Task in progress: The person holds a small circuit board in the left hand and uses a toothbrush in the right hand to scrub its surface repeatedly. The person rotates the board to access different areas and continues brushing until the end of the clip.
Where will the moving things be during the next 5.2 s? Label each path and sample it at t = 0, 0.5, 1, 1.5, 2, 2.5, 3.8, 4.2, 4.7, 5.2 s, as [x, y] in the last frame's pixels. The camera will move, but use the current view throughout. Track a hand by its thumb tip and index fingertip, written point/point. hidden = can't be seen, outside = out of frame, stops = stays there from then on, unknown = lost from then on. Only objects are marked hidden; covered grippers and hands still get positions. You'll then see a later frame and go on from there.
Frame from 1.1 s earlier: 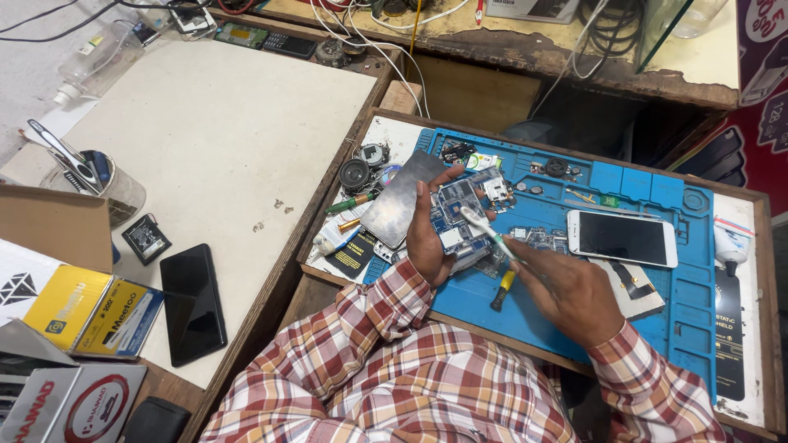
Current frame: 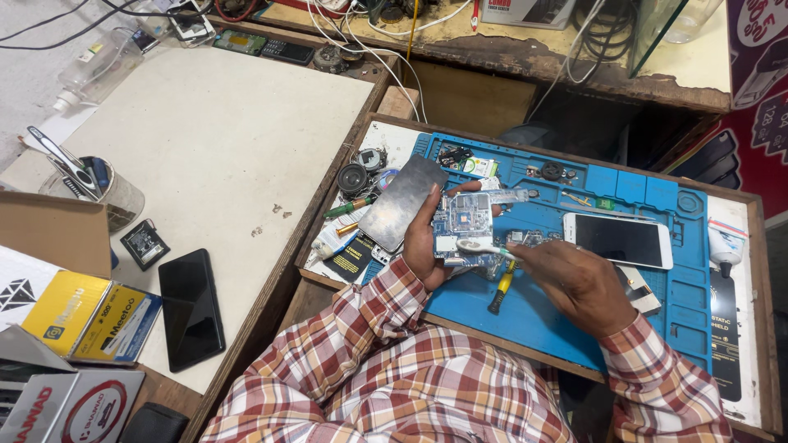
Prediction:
white and green toothbrush: [507, 253] [508, 252] [521, 226] [501, 258] [505, 249] [510, 230] [516, 225] [541, 215] [525, 222] [521, 225]
left hand: [434, 184]/[480, 184] [428, 182]/[475, 179] [441, 186]/[488, 187] [421, 182]/[467, 172] [431, 184]/[480, 181] [430, 189]/[485, 182] [434, 189]/[489, 183] [429, 189]/[485, 182] [423, 187]/[477, 178] [433, 188]/[484, 182]
right hand: [529, 271]/[513, 247] [528, 272]/[512, 245] [540, 253]/[531, 224] [529, 284]/[510, 252] [528, 274]/[513, 241] [527, 263]/[519, 230] [527, 254]/[523, 223] [550, 242]/[546, 213] [537, 252]/[534, 220] [534, 257]/[528, 225]

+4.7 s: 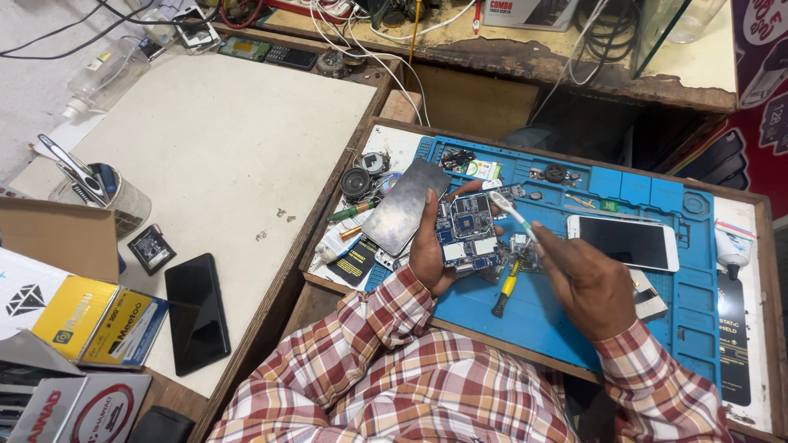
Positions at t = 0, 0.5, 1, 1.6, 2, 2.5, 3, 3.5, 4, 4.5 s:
blue circuit board: [468, 229] [473, 233] [465, 228] [457, 224] [476, 242] [462, 230] [476, 241] [464, 229] [494, 256] [485, 250]
white and green toothbrush: [528, 226] [524, 229] [512, 246] [485, 272] [489, 258] [516, 247] [518, 237] [499, 259] [524, 269] [769, 266]
left hand: [426, 192]/[479, 183] [435, 193]/[487, 186] [421, 190]/[474, 181] [412, 193]/[465, 176] [432, 219]/[498, 200] [406, 193]/[474, 182] [438, 198]/[496, 193] [418, 193]/[477, 184] [490, 221]/[492, 198] [506, 244]/[493, 206]
right hand: [540, 256]/[537, 225] [537, 262]/[531, 229] [533, 274]/[521, 241] [509, 294]/[494, 263] [506, 286]/[495, 251] [535, 274]/[524, 243] [535, 267]/[527, 235] [519, 287]/[505, 253] [544, 294]/[529, 260] [730, 308]/[733, 287]

